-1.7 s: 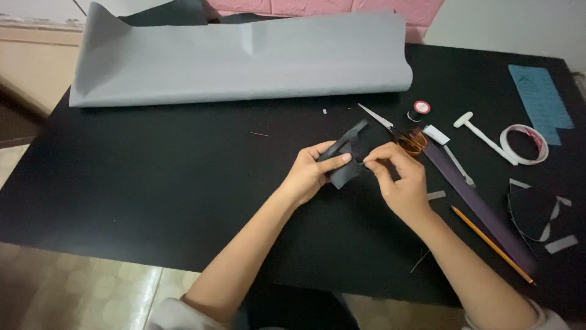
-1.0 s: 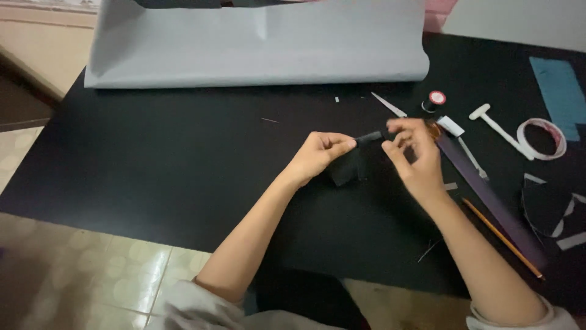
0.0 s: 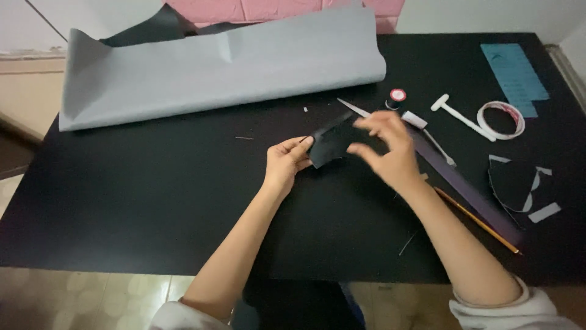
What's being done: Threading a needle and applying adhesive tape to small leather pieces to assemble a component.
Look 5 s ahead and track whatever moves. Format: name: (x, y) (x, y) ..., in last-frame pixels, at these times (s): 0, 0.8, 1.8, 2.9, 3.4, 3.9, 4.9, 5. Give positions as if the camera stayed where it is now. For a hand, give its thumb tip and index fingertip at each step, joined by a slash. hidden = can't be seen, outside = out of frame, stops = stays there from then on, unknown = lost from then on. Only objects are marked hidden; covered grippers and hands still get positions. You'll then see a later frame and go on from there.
black leather card holder: (331, 140) (332, 127) (343, 130) (356, 123) (335, 142) (342, 162) (342, 148) (339, 152)
left hand: (314, 139)/(315, 138) (314, 132)/(315, 129) (320, 142)/(320, 136) (304, 130)/(311, 126) (306, 128)/(307, 130) (324, 142)/(322, 136) (324, 140)/(335, 147) (325, 140)/(334, 151)
right hand: (349, 146)/(355, 122) (368, 124)/(364, 124) (373, 124)/(367, 133) (376, 127)/(382, 127) (361, 137)/(362, 135) (355, 141)/(355, 144) (347, 147)/(358, 163) (343, 151)/(353, 168)

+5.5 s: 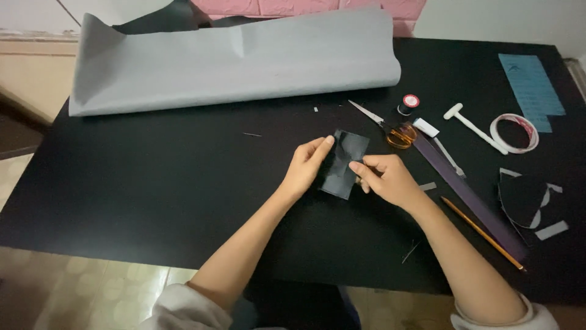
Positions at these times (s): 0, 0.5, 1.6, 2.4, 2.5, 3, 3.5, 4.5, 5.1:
black leather card holder: (343, 164) (339, 168) (338, 173) (333, 167) (336, 168) (332, 165) (328, 164) (326, 166) (332, 165)
left hand: (332, 141)/(335, 160) (320, 136)/(323, 162) (326, 143)/(326, 166) (314, 137)/(319, 162) (318, 138)/(322, 165) (310, 135)/(318, 161) (306, 136)/(314, 162) (310, 137)/(315, 165) (318, 141)/(321, 164)
right hand: (351, 164)/(359, 185) (347, 165)/(353, 185) (348, 167)/(353, 185) (359, 156)/(354, 178) (346, 165)/(351, 185) (344, 169)/(347, 182) (346, 165)/(344, 157) (333, 172)/(330, 166) (337, 175)/(340, 172)

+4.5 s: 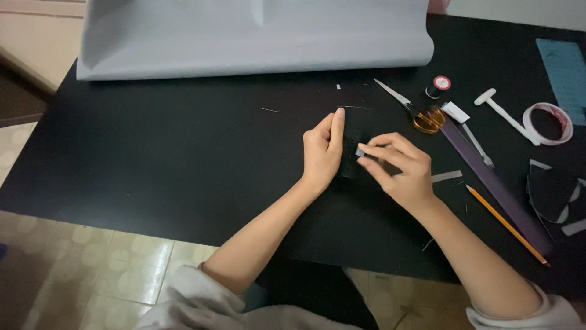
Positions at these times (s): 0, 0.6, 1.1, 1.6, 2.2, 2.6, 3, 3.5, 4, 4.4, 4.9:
black leather card holder: (354, 144) (360, 143) (360, 143) (365, 134) (360, 133) (363, 132) (366, 129) (367, 135) (379, 122) (372, 143) (363, 135)
left hand: (338, 112)/(341, 142) (347, 116)/(348, 141) (348, 109)/(354, 136) (350, 107)/(360, 122) (369, 140)/(363, 136) (368, 135)/(365, 130) (360, 119)/(364, 126) (361, 132)/(360, 133) (367, 138)/(370, 135) (363, 140)/(366, 122) (342, 113)/(346, 101)
right hand: (361, 151)/(359, 144) (363, 154)/(366, 152) (367, 154)/(371, 154) (373, 146)/(379, 145) (378, 141)/(383, 131) (375, 141)/(380, 134) (392, 126)/(394, 118) (377, 139)/(384, 135) (391, 125)/(395, 127) (395, 127)/(400, 105) (386, 141)/(393, 114)

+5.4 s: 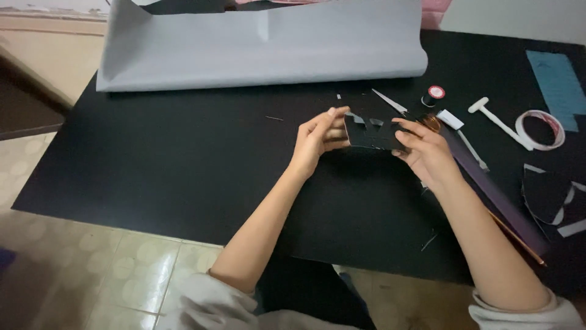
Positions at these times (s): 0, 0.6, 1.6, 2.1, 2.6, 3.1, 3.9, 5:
black leather card holder: (374, 134) (361, 143) (365, 147) (365, 145) (373, 140) (374, 137) (367, 150) (368, 142)
left hand: (337, 116)/(346, 110) (355, 133)/(358, 127) (354, 128)/(353, 119) (356, 130)/(351, 121) (357, 132)/(353, 129) (360, 132)/(359, 124) (354, 133)/(360, 141) (365, 133)/(367, 130)
right hand: (398, 133)/(397, 119) (377, 142)/(374, 128) (380, 140)/(378, 138) (385, 144)/(388, 122) (390, 135)/(388, 125) (397, 130)/(400, 106) (379, 145)/(387, 147) (375, 137)/(383, 134)

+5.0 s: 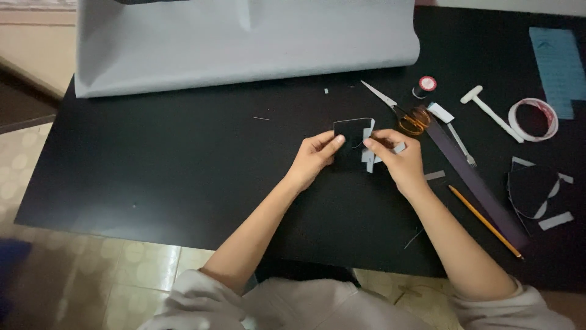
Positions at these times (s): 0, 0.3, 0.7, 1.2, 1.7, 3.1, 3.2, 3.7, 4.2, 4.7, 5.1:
black leather card holder: (353, 146) (362, 145) (354, 132) (358, 137) (358, 139) (357, 139) (356, 138) (353, 134) (357, 142) stops
left hand: (349, 139)/(352, 134) (351, 155)/(352, 151) (344, 148)/(348, 140) (347, 152)/(355, 136) (344, 153)/(354, 138) (352, 152)/(357, 140) (352, 151)/(356, 139) (347, 146)/(351, 135) (349, 156)/(341, 160) (352, 152)/(336, 158) (351, 147)/(340, 160)
right hand: (361, 140)/(369, 135) (370, 135)/(377, 133) (399, 127)/(385, 112) (372, 138)/(376, 140) (369, 149)/(375, 148) (364, 142)/(368, 139) (364, 142)/(371, 133) (365, 144)/(369, 135) (363, 144)/(370, 147) (367, 136)/(369, 142) (367, 139)/(370, 147)

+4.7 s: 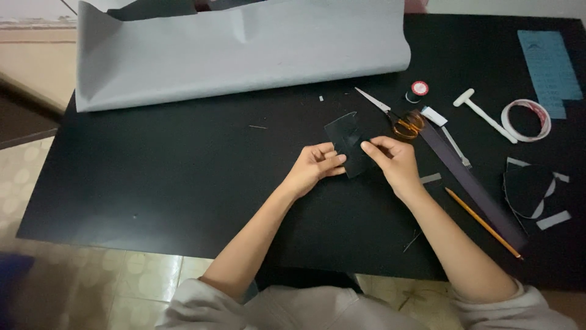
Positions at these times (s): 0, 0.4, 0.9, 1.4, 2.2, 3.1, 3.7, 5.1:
black leather card holder: (350, 145) (349, 148) (363, 168) (361, 170) (346, 144) (354, 155) (347, 144) (351, 158)
left hand: (346, 157)/(331, 164) (345, 152)/(335, 166) (355, 169)/(347, 178) (354, 170)/(347, 180) (339, 147)/(333, 162) (347, 157)/(343, 167) (340, 144)/(339, 157) (334, 139)/(337, 142)
right hand: (360, 141)/(363, 147) (361, 144)/(364, 152) (368, 143)/(372, 154) (372, 141)/(370, 147) (364, 144)/(361, 147) (374, 136)/(369, 141) (364, 147)/(364, 155) (377, 144)/(376, 145)

